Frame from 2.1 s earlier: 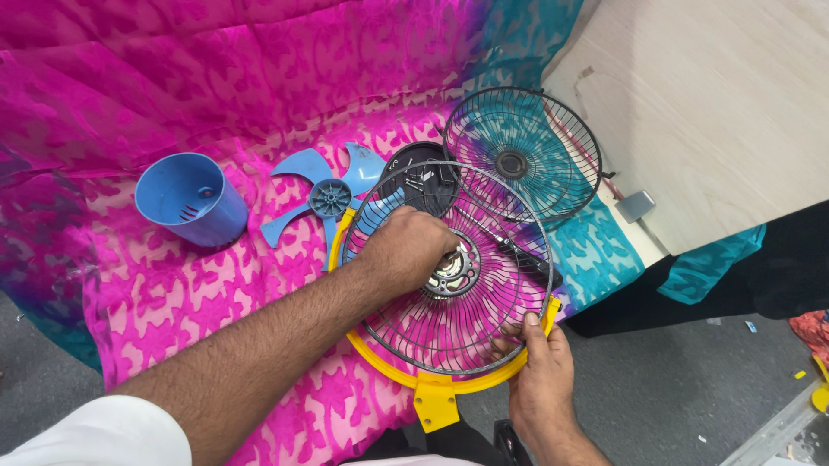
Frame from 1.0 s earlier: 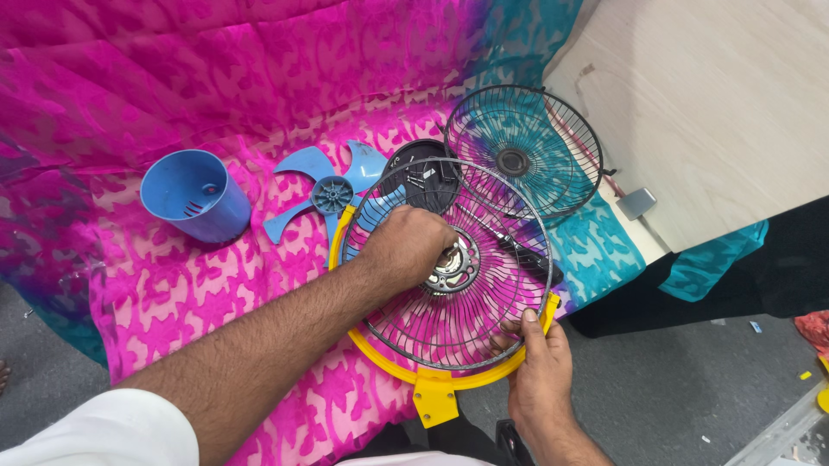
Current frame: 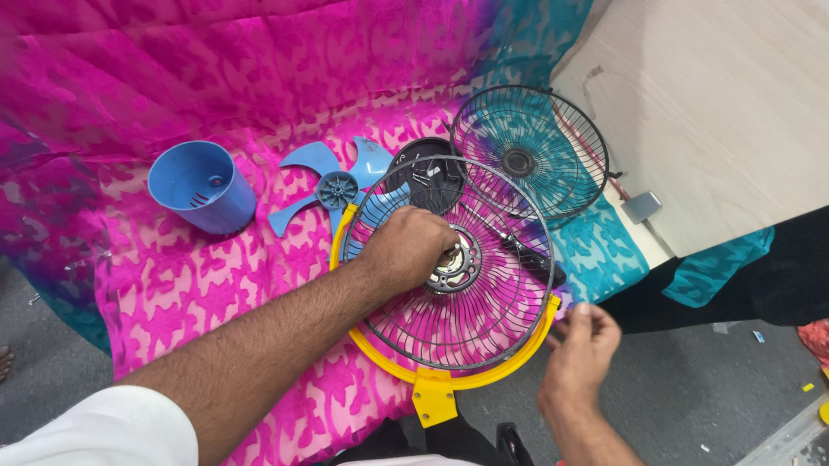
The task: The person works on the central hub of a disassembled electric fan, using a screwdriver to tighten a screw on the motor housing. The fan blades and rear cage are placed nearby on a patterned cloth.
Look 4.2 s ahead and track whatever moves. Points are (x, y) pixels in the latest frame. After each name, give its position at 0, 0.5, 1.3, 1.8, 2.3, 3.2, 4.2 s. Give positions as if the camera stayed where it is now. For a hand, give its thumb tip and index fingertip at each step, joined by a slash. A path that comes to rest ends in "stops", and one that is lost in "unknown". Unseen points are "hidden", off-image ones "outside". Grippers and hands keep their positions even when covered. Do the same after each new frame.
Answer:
right hand: (580, 306)/(586, 308) (505, 149)/(493, 141) (403, 125)/(433, 174) (380, 144)/(430, 192) (416, 154)/(405, 148) (414, 161)/(407, 157) (432, 164)/(426, 164)

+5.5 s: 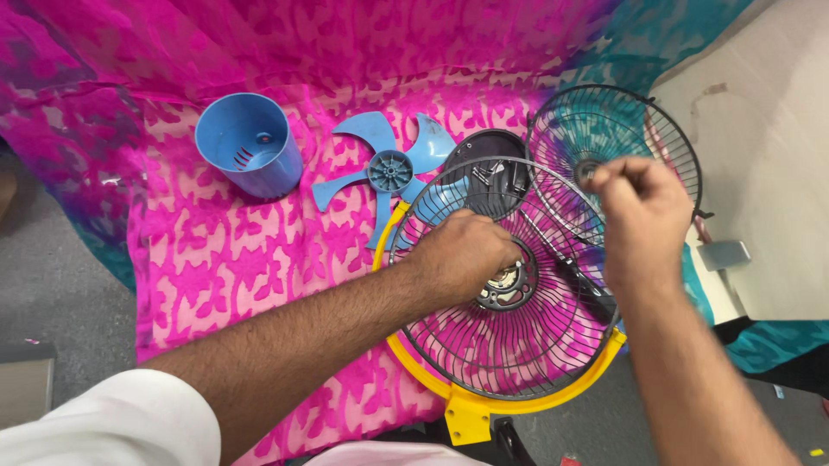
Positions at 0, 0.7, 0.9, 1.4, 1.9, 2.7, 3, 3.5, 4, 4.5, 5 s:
black-handled screwdriver: (570, 269) (570, 269) (570, 269) (570, 269) (570, 269) (679, 304) (649, 288) (657, 273) (678, 328) (579, 318) (554, 313)
small metal screw: (586, 179) (492, 296) (490, 296) (487, 298) stops
right hand: (607, 180)/(606, 171) (494, 303)/(498, 298) (494, 300)/(499, 297) (490, 304)/(498, 302) (635, 289)/(650, 279) (721, 304)/(747, 289) (671, 295)/(722, 277) (635, 277)/(691, 239) (656, 298)/(827, 274) (571, 306)/(677, 272) (543, 307)/(630, 270)

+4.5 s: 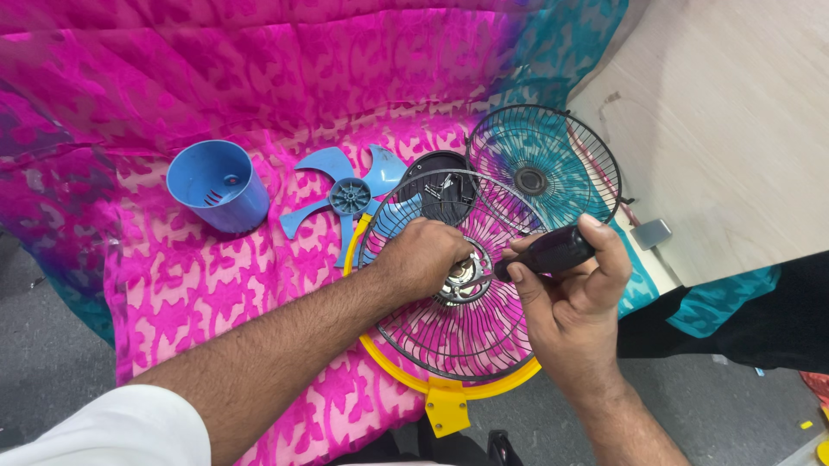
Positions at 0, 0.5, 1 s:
black-handled screwdriver: (512, 265) (493, 267) (487, 262)
right hand: (516, 271)/(579, 222) (494, 276)/(546, 226) (511, 255)/(543, 218)

